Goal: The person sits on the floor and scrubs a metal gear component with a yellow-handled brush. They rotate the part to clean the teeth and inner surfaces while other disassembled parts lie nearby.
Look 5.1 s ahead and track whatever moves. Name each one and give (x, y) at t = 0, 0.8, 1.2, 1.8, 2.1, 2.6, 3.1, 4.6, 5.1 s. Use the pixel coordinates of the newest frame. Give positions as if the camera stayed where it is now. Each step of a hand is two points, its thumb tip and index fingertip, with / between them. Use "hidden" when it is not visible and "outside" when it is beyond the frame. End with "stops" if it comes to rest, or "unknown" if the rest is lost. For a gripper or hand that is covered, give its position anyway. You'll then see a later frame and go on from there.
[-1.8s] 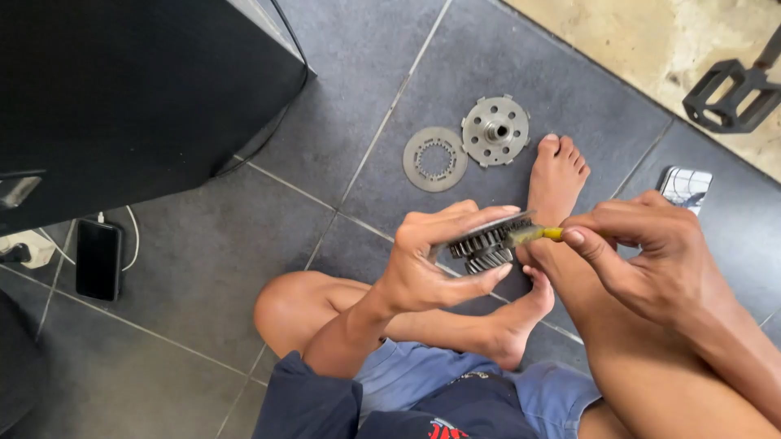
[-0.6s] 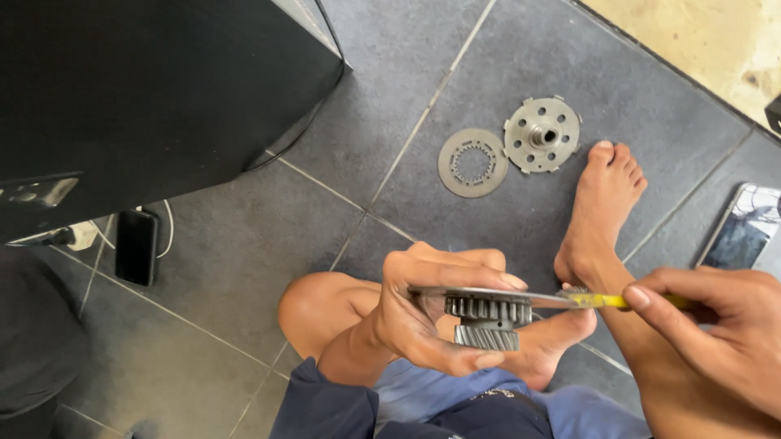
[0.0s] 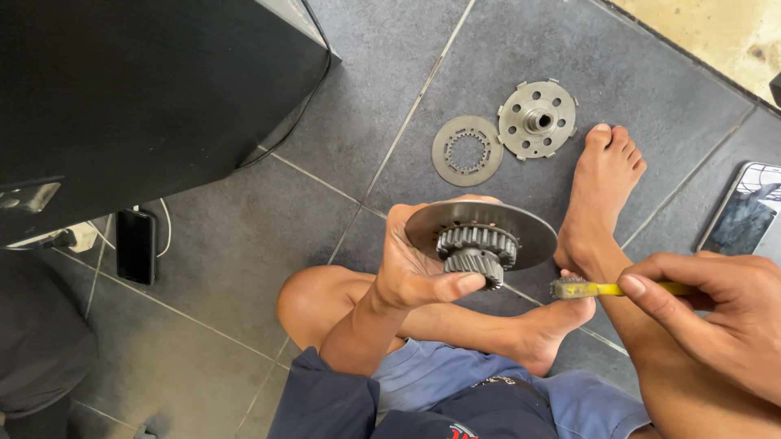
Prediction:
metal gear with wide disc: (478, 244) (477, 221) (480, 218) (454, 200) (446, 204) (435, 202) (430, 185) (436, 209) (437, 208)
yellow-handled brush: (610, 289) (617, 298) (594, 303) (536, 241) (525, 268) (512, 260) (547, 220) (532, 219) (495, 251)
left hand: (478, 279)/(492, 215) (440, 227)/(474, 185) (440, 221)/(440, 243) (405, 217)/(438, 177) (413, 245)/(425, 188) (430, 284)/(395, 192) (385, 265)/(390, 171) (462, 358)/(404, 220) (465, 380)/(415, 223)
right hand: (628, 282)/(617, 298) (629, 309)/(593, 294) (623, 325)/(576, 273) (560, 295)/(526, 215) (533, 302)/(497, 217) (520, 284)/(482, 225) (555, 251)/(526, 191) (565, 249)/(539, 205) (539, 282)/(504, 244)

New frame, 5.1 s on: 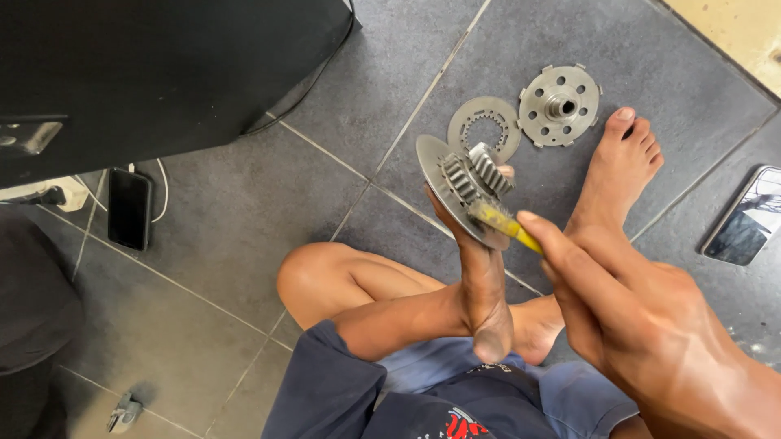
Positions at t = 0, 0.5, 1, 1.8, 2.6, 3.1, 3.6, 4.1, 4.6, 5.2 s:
metal gear with wide disc: (464, 185) (454, 187) (462, 185) (453, 187) (513, 219) (510, 227) (508, 246) (505, 263) (502, 273) (507, 267)
yellow-handled brush: (520, 233) (519, 232) (525, 224) (517, 237) (621, 220) (557, 240) (565, 239) (567, 265) (589, 280) (585, 267)
left hand: (482, 361)/(438, 201) (468, 369)/(429, 196) (476, 358)/(429, 197) (479, 353)/(417, 199) (441, 284)/(518, 181) (516, 238)/(520, 219) (522, 243)/(526, 226) (502, 249)/(517, 241) (488, 260)/(510, 249) (498, 245)/(514, 243)
right hand: (563, 268)/(531, 226) (558, 264)/(527, 224) (561, 263)/(535, 215) (548, 273)/(527, 226) (648, 231)/(618, 201) (580, 266)/(573, 228) (591, 266)/(573, 239) (591, 278)/(577, 248) (611, 301)/(595, 268) (624, 323)/(603, 293)

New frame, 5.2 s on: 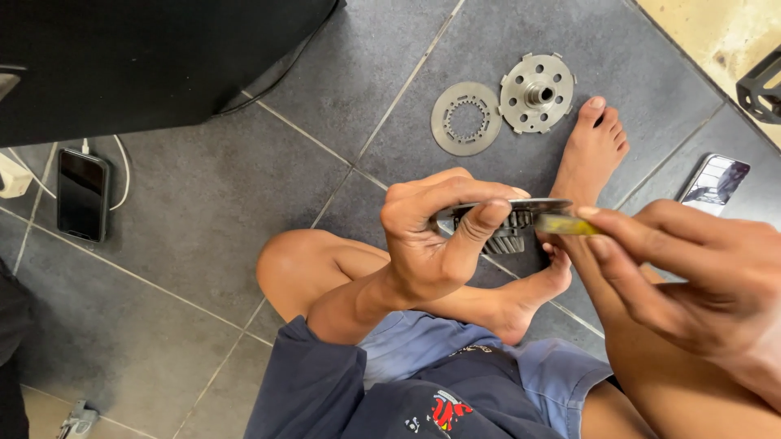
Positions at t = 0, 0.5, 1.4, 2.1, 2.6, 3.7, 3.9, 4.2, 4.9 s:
metal gear with wide disc: (510, 223) (517, 221) (499, 195) (502, 186) (497, 198) (517, 211) (514, 219) (523, 222) (519, 194)
yellow-handled brush: (578, 226) (577, 222) (577, 204) (568, 199) (567, 201) (541, 216) (543, 214) (534, 209) (595, 191)
left hand: (504, 200)/(515, 202) (514, 201)/(521, 197) (465, 179)/(488, 175) (475, 158)/(491, 170) (541, 175)/(536, 179) (538, 174)/(520, 186) (549, 186)/(523, 189) (533, 192)/(519, 187) (540, 240)/(559, 154)
right hand: (614, 277)/(597, 248) (597, 224)/(583, 207) (583, 216)/(583, 196) (583, 218)/(570, 190) (587, 228)/(570, 202) (564, 240)/(549, 208) (566, 245)/(549, 211) (559, 240)/(547, 208) (610, 211)/(606, 182)

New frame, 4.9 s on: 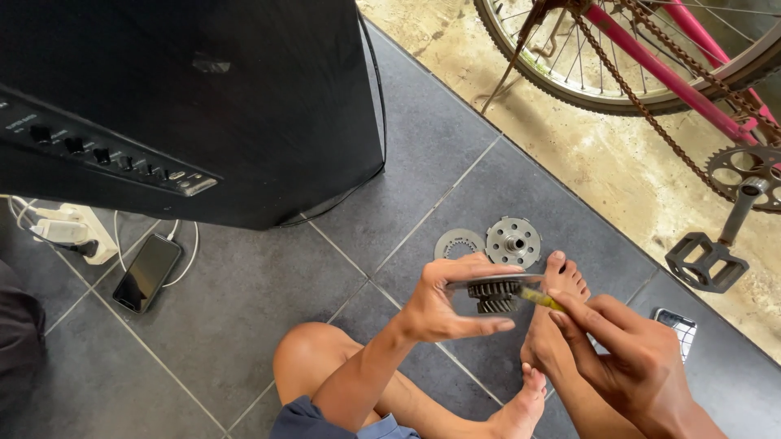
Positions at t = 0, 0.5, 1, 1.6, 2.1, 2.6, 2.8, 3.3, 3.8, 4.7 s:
metal gear with wide disc: (495, 293) (488, 298) (491, 309) (489, 314) (492, 339) (494, 329) (494, 337) (499, 334) (497, 315) (500, 315)
yellow-handled brush: (549, 302) (534, 302) (538, 314) (545, 329) (537, 345) (530, 333) (532, 344) (535, 337) (558, 336) (526, 333)
left hand: (511, 327)/(518, 269) (508, 323)/(513, 278) (509, 329)/(516, 283) (518, 331)/(519, 289) (515, 361)/(522, 311) (526, 343)/(526, 302) (526, 349)/(525, 312) (530, 347)/(528, 308) (500, 324)/(505, 281) (525, 332)/(508, 286)
right hand: (563, 319)/(554, 295) (566, 324)/(541, 302) (560, 329)/(548, 311) (566, 342)/(554, 315) (565, 362)/(541, 323) (554, 350)/(534, 315) (565, 370)/(540, 318) (556, 355)/(536, 323) (579, 353)/(567, 325) (547, 352)/(529, 316)

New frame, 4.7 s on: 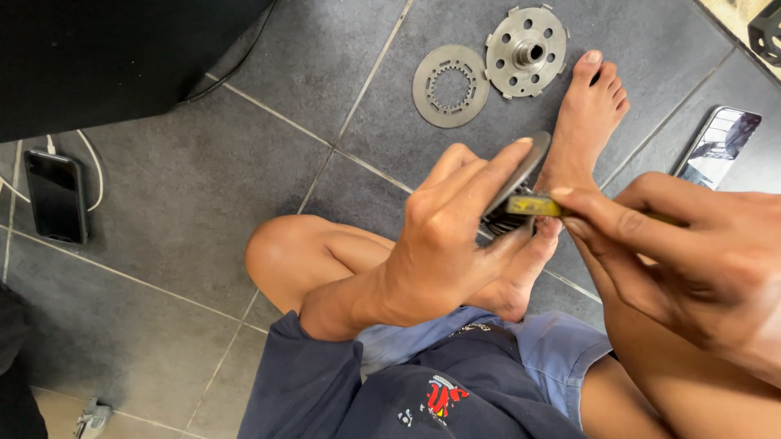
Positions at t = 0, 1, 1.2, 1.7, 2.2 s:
metal gear with wide disc: (510, 193) (508, 131) (518, 147) (511, 183) (503, 182)
yellow-handled brush: (548, 207) (630, 194) (628, 198) (614, 212) (580, 209)
left hand: (549, 213)/(522, 144) (497, 189)/(443, 87) (531, 218)/(440, 89) (561, 265)/(456, 173) (569, 242)/(482, 220)
right hand: (579, 228)/(555, 182) (630, 213)/(621, 179) (631, 215)/(629, 147) (636, 235)/(611, 193) (598, 231)/(590, 185)

